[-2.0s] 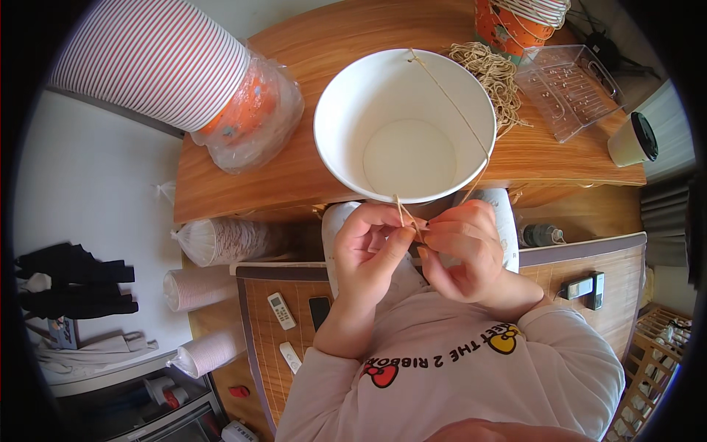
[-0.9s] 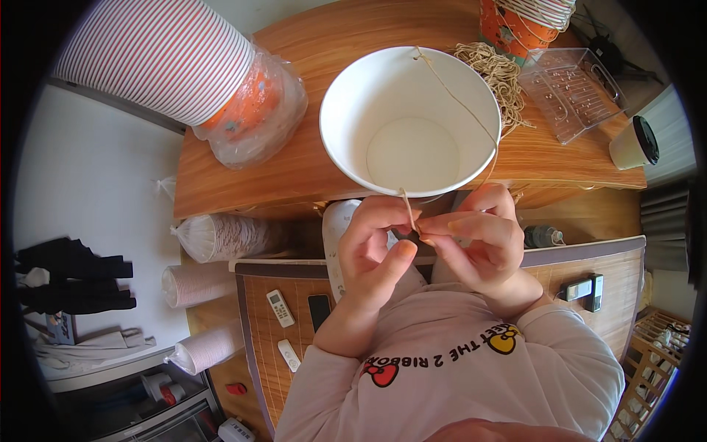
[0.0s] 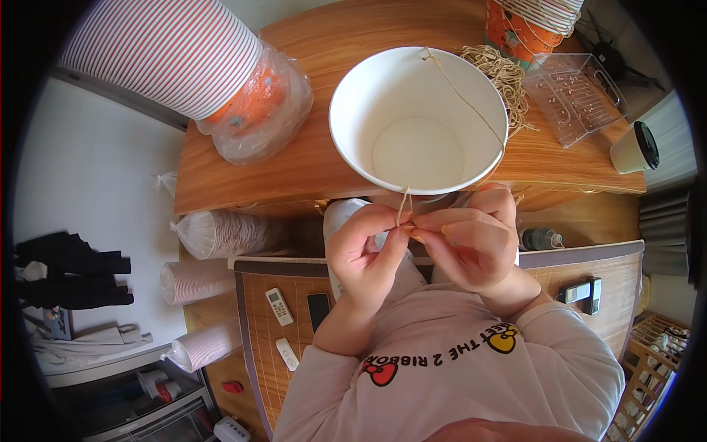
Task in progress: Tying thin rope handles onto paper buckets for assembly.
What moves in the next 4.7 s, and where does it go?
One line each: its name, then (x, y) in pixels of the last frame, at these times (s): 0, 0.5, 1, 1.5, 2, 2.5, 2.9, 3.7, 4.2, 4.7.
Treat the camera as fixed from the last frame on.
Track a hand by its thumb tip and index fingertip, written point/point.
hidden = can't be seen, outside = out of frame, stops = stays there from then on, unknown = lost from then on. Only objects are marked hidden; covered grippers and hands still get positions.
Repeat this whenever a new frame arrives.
thin tan rope: (503, 145) (503, 145) (501, 153) (499, 155) (499, 158) (499, 159) (500, 160) (501, 163) stops
left hand: (405, 227)/(398, 214) (391, 219)/(387, 212) (391, 220)/(384, 211) (390, 227)/(382, 221) (391, 230)/(382, 221) (388, 225)/(385, 219) (391, 230)/(386, 226) (400, 227)/(398, 227) (409, 228)/(404, 229) (411, 226)/(404, 222)
right hand: (416, 235)/(437, 226) (415, 229)/(427, 217) (419, 240)/(425, 229) (406, 239)/(407, 222) (404, 227)/(420, 229) (410, 219)/(449, 248) (408, 233)/(440, 239) (420, 232)/(450, 238) (420, 239)/(447, 240) (433, 229)/(458, 229)

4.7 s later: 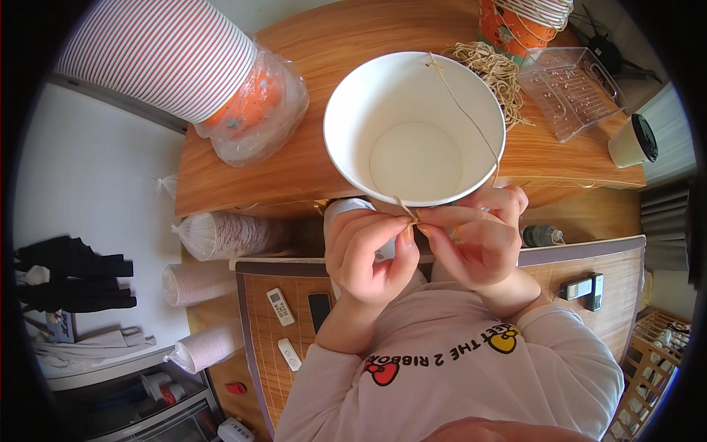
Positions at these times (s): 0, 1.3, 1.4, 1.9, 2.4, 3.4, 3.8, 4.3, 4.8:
orange paper bucket with white inside: (414, 129) (411, 130) (411, 129) (411, 128) (408, 127) (407, 118) stops
thin tan rope: (496, 159) (495, 159) (495, 159) (496, 159) (496, 152) (483, 152) (478, 156) (473, 157) (435, 206)
left hand: (405, 223)/(397, 219) (413, 217)/(407, 211) (411, 219)/(406, 213) (416, 218)/(409, 209) (416, 212)/(409, 205) (414, 201)/(414, 200) (405, 198)/(409, 194) (423, 220)/(417, 210) (384, 199)/(390, 205)
right hand: (427, 225)/(451, 224) (425, 219)/(451, 209) (425, 219)/(451, 210) (424, 218)/(449, 218) (427, 214)/(449, 217) (434, 223)/(463, 226) (434, 225)/(462, 222) (433, 225)/(459, 225) (459, 210)/(471, 206)

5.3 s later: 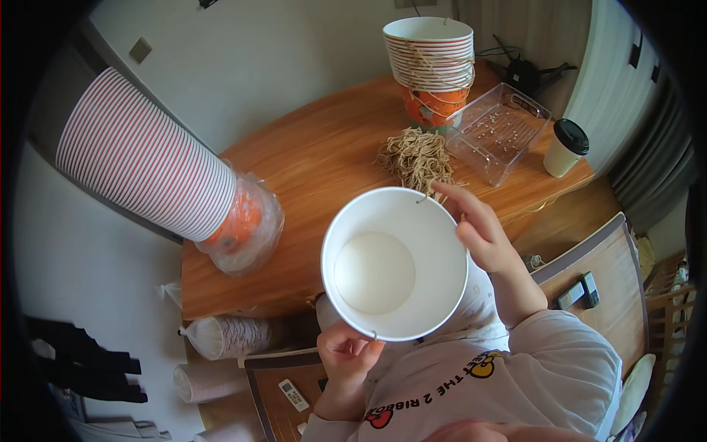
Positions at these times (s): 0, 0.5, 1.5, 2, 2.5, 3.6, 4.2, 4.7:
orange paper bucket with white inside: (394, 264) hidden (443, 19) stops
thin tan rope: (426, 197) (422, 186) (452, 71) (452, 71) hidden hidden hidden hidden
left hand: (382, 336)/(372, 333) (384, 352)/(380, 331) (376, 340)/(384, 331) (370, 337)/(377, 326) (120, 177)/(100, 159) (71, 133)/(71, 132) (72, 130)/(71, 131) unknown
right hand: (455, 226)/(436, 188) (491, 59)/(483, 17) (458, 30)/(444, 21) (454, 28)/(449, 22) (477, 21)/(470, 19) (462, 174)/(457, 162) (465, 159)/(460, 152) (576, 237)/(575, 226)

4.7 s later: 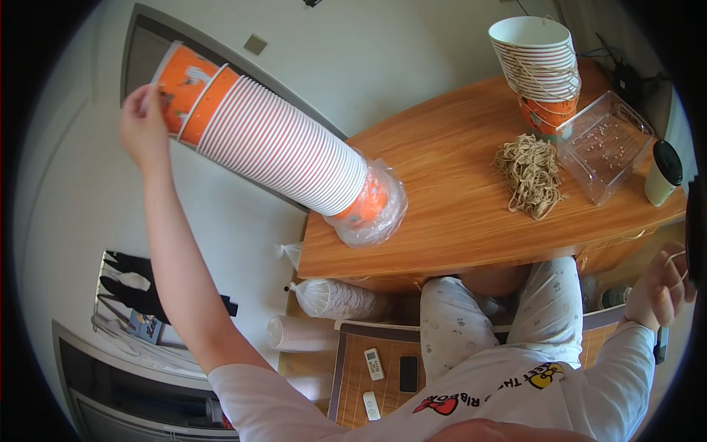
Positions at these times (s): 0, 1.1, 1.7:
orange paper bucket with white inside: (182, 88) (478, 208) (472, 200)
thin tan rope: (675, 271) (614, 217) (558, 266)
left hand: (158, 80)/(154, 81) (437, 250)/(442, 245) (550, 309)/(537, 254)
right hand: (659, 282)/(660, 270) (619, 199)/(611, 189) (573, 321)/(570, 313)

